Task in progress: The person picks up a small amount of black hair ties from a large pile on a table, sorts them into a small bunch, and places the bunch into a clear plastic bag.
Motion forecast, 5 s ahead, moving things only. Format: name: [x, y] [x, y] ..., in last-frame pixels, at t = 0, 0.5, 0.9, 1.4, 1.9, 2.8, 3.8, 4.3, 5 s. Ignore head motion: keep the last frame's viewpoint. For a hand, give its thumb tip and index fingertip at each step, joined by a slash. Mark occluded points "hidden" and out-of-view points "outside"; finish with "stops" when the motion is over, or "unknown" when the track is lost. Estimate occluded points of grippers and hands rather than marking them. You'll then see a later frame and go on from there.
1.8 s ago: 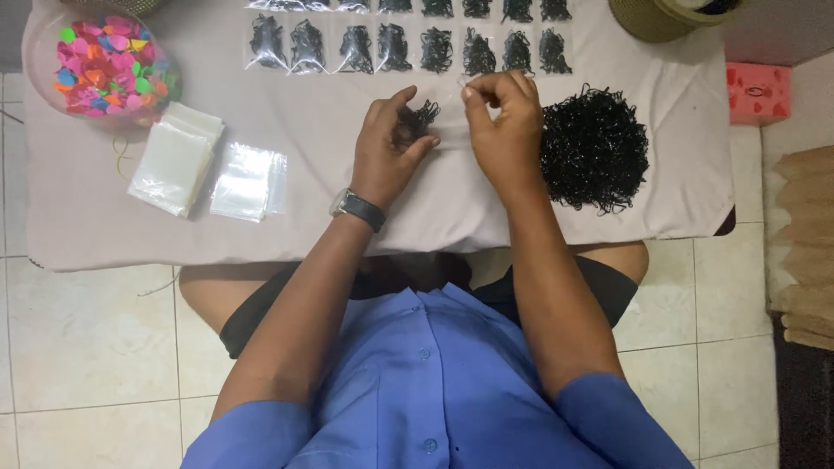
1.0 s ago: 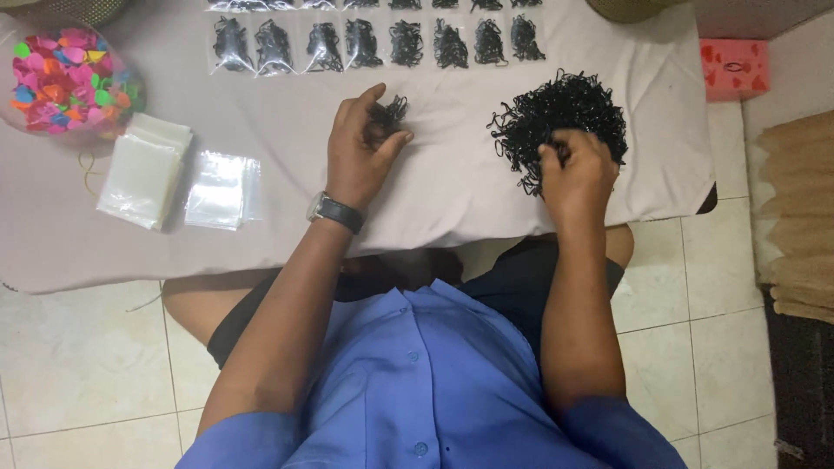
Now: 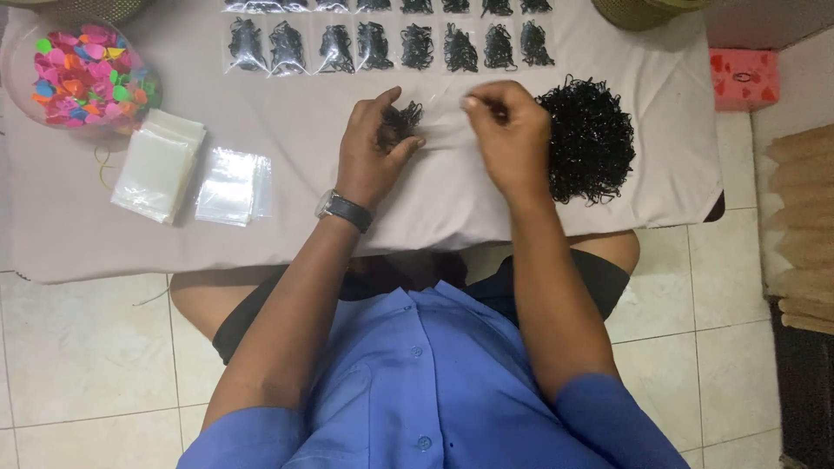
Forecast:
right hand: [467, 101]/[470, 97] [500, 113]/[507, 100] [548, 136]/[550, 123] [554, 128]/[549, 129] [427, 99]/[420, 89] [486, 111]/[495, 96] [556, 138]/[556, 133] [432, 97]/[427, 94] [442, 91]/[437, 79]

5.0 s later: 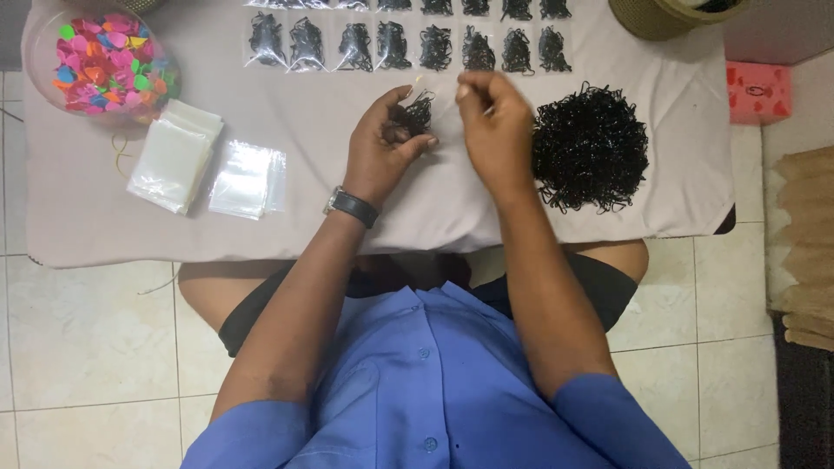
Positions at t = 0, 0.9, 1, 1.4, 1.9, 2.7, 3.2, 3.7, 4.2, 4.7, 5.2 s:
small clear bag of black hair ties: [413, 115] [433, 125] [433, 124] [432, 129] [435, 138] [439, 147] [444, 141] [439, 139] [434, 137] [436, 137] [428, 126]
left hand: [435, 140]/[410, 90] [427, 134]/[423, 125] [429, 130]/[425, 123] [429, 130]/[425, 124] [431, 147]/[425, 117] [435, 154]/[434, 125] [435, 149]/[435, 128] [438, 157]/[439, 133] [439, 156]/[433, 134] [439, 156]/[439, 134] [436, 148]/[427, 132]
right hand: [463, 91]/[459, 79] [430, 139]/[433, 134] [434, 134]/[432, 134] [434, 134]/[433, 137] [442, 131]/[443, 130] [443, 144]/[447, 139] [454, 125]/[451, 129] [449, 124]/[440, 117] [447, 133]/[444, 118] [445, 121]/[445, 125] [447, 136]/[450, 102]

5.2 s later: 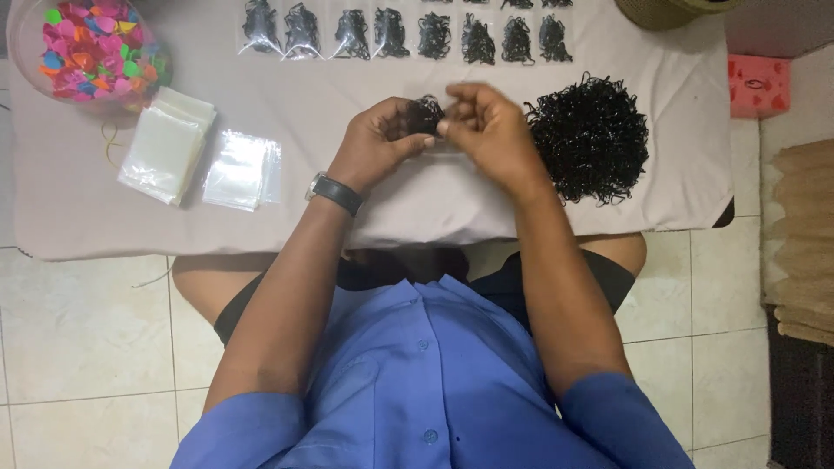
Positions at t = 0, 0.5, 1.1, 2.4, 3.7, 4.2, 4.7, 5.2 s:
small clear bag of black hair ties: [424, 117] [432, 118] [426, 115] outside stops
left hand: [432, 140]/[422, 124] [430, 127]/[428, 125] [420, 123]/[418, 113] outside [391, 37]/outside [300, 197]/[295, 175] [248, 192]/[247, 183] [224, 193]/[216, 165]
right hand: [443, 128]/[446, 93] [444, 134]/[451, 107] [467, 142]/[465, 127] [446, 190]/[442, 181] [449, 186]/[446, 177] [443, 192]/[442, 183] [555, 158]/[561, 132] [530, 148]/[547, 118]

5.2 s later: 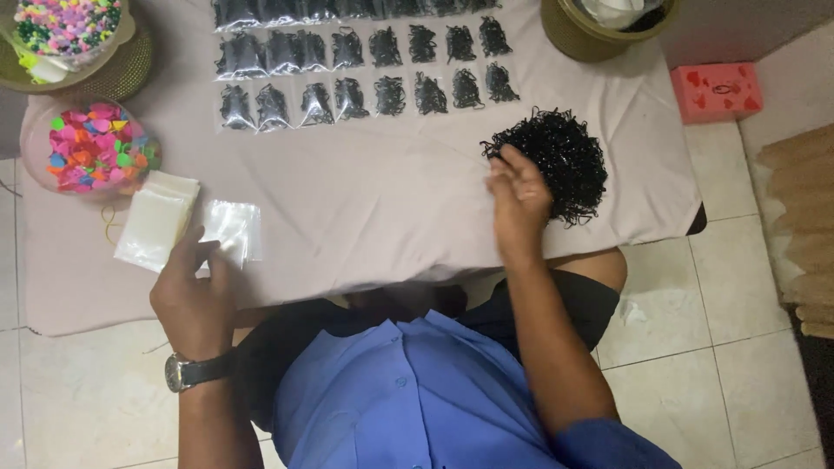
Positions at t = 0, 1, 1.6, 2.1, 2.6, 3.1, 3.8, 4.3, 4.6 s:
left hand: [211, 252]/[203, 228] [269, 224]/[254, 205] [271, 219]/[261, 202] [273, 220]/[263, 205] [274, 217]/[263, 202] [291, 169]/[282, 149] stops
right hand: [490, 179]/[503, 150] [552, 142]/[557, 129] [538, 155]/[538, 135] [541, 170]/[538, 162] [562, 159]/[563, 153] [524, 149]/[526, 139] [495, 136]/[504, 122] [572, 138]/[566, 128] [549, 144]/[554, 127]

